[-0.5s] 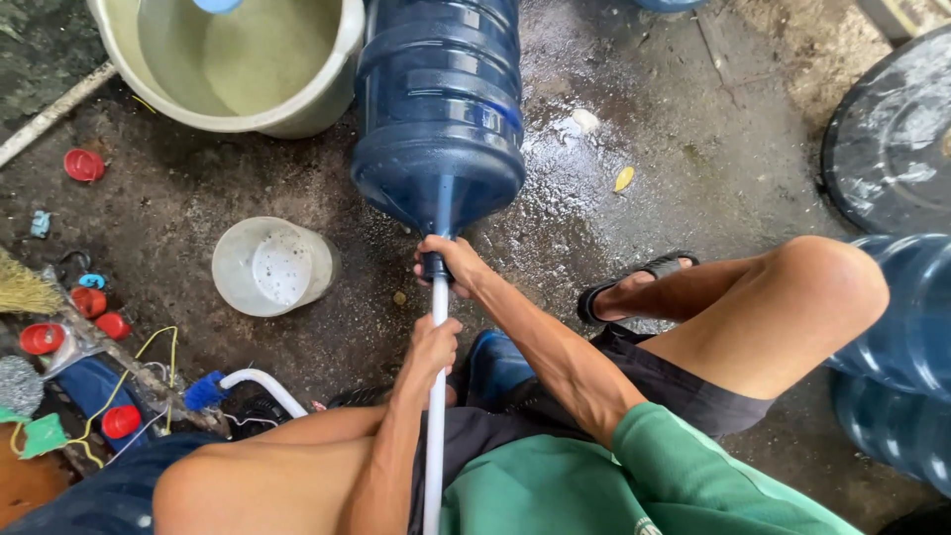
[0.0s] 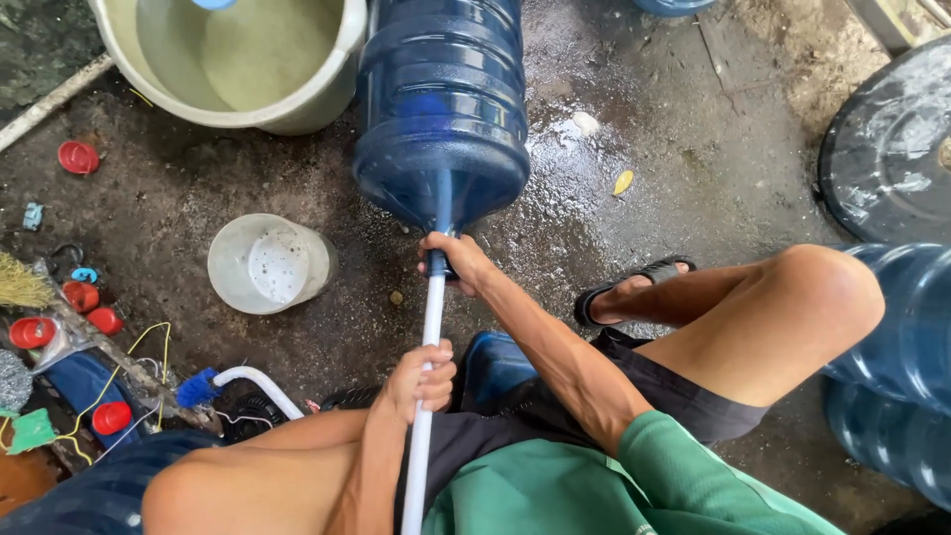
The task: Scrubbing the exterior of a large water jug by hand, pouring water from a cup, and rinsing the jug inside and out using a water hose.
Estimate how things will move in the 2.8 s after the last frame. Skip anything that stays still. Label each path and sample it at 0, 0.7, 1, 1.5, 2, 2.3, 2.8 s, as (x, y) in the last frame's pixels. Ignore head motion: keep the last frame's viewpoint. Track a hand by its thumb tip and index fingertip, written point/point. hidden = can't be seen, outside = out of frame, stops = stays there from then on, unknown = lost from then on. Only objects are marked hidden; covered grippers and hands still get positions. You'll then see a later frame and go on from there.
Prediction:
long white-handled bottle brush: (431, 342) (434, 333) (436, 320) (436, 329) (440, 343) (438, 334) (440, 350)
left hand: (454, 352)/(435, 361) (461, 339)/(445, 348) (461, 330)/(449, 342) (458, 350)/(450, 356) (458, 368)/(438, 377) (457, 356)/(450, 364) (464, 365)/(445, 375)
right hand: (417, 243)/(421, 246) (410, 244)/(415, 248) (412, 244)/(418, 250) (418, 246)/(433, 247) (420, 241)/(441, 242) stops

